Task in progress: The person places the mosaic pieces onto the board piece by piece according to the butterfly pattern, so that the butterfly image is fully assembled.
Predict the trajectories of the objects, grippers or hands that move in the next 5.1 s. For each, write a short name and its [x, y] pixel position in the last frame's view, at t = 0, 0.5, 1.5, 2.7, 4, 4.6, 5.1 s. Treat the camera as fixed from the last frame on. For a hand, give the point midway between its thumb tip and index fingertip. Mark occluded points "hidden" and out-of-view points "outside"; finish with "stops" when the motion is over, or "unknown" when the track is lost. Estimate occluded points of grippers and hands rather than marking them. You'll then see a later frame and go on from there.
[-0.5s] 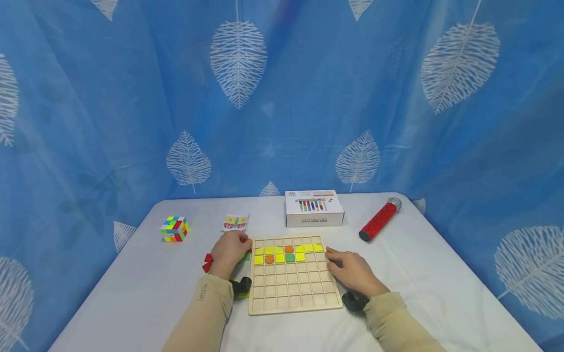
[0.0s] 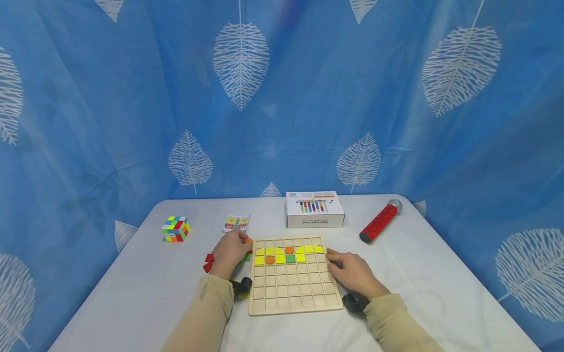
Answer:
orange round tile: [250, 242] [261, 237] [309, 257] stops
left hand: [250, 244] [262, 236] [311, 256] [316, 262] [210, 291] [209, 289] [211, 282]

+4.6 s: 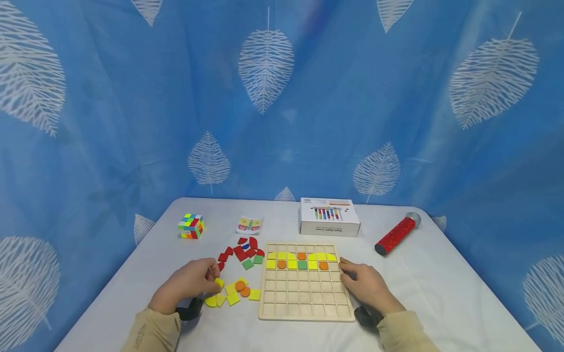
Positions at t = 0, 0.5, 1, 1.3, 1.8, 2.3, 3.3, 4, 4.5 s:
yellow square tile: [219, 284] [221, 278] [264, 263] [309, 262] [334, 264] stops
left hand: [219, 287] [221, 280] [264, 266] [309, 263] [333, 264] [334, 266] [279, 254] [224, 253] [225, 289]

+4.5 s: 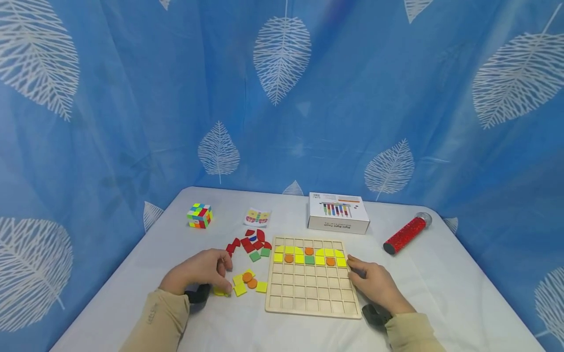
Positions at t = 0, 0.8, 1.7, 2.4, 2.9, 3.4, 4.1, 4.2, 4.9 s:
yellow quarter-circle tile: [226, 292] [229, 274] [260, 261] [278, 268] stops
yellow square tile: [238, 281] [238, 281] [238, 281] [238, 281] [238, 281] [238, 281] [242, 275] [243, 274] [247, 268]
left hand: [233, 281] [227, 278] [261, 266] [280, 275] [281, 279] [258, 259] [246, 279] [247, 279] [245, 270]

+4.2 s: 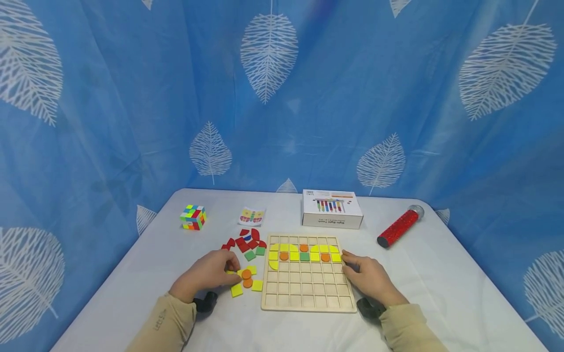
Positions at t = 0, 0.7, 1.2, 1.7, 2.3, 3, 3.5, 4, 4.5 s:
yellow square tile: [238, 274] [241, 267] [277, 264] [284, 268] stops
yellow square tile: [257, 286] [257, 286] [257, 286] [257, 286] [257, 286] [257, 286] [258, 285] [261, 278] [267, 267]
left hand: [242, 278] [240, 269] [276, 266] [284, 273] [287, 277] [272, 267] [260, 290] [261, 282] [270, 269]

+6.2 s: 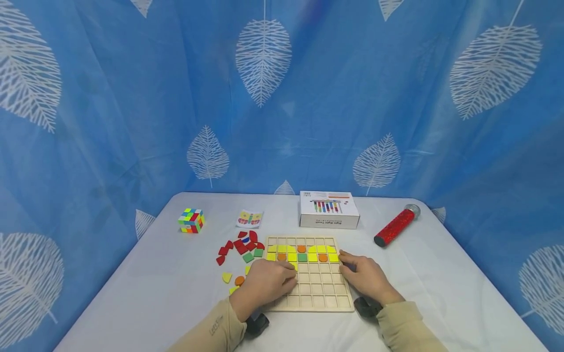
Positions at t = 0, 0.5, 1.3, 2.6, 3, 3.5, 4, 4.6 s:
green square tile: [248, 258] [249, 257] [252, 256] [306, 272] [306, 272] [305, 267] stops
left hand: [299, 281] [252, 259] [252, 259] [307, 276] [307, 278] [307, 282] [305, 274] [253, 273]

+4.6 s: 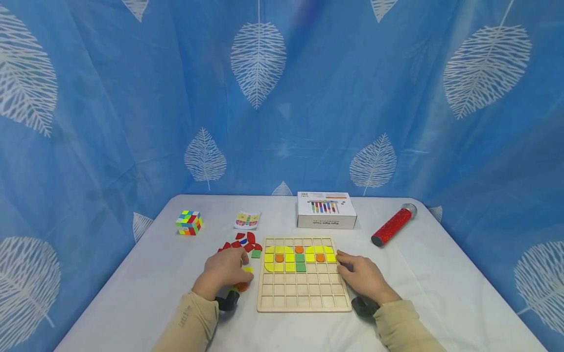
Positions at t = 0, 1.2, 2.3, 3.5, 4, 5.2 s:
yellow square tile: [248, 271] [253, 264] [300, 264] [314, 269] stops
left hand: [250, 274] [255, 268] [303, 269] [315, 281] [314, 282] [225, 266]

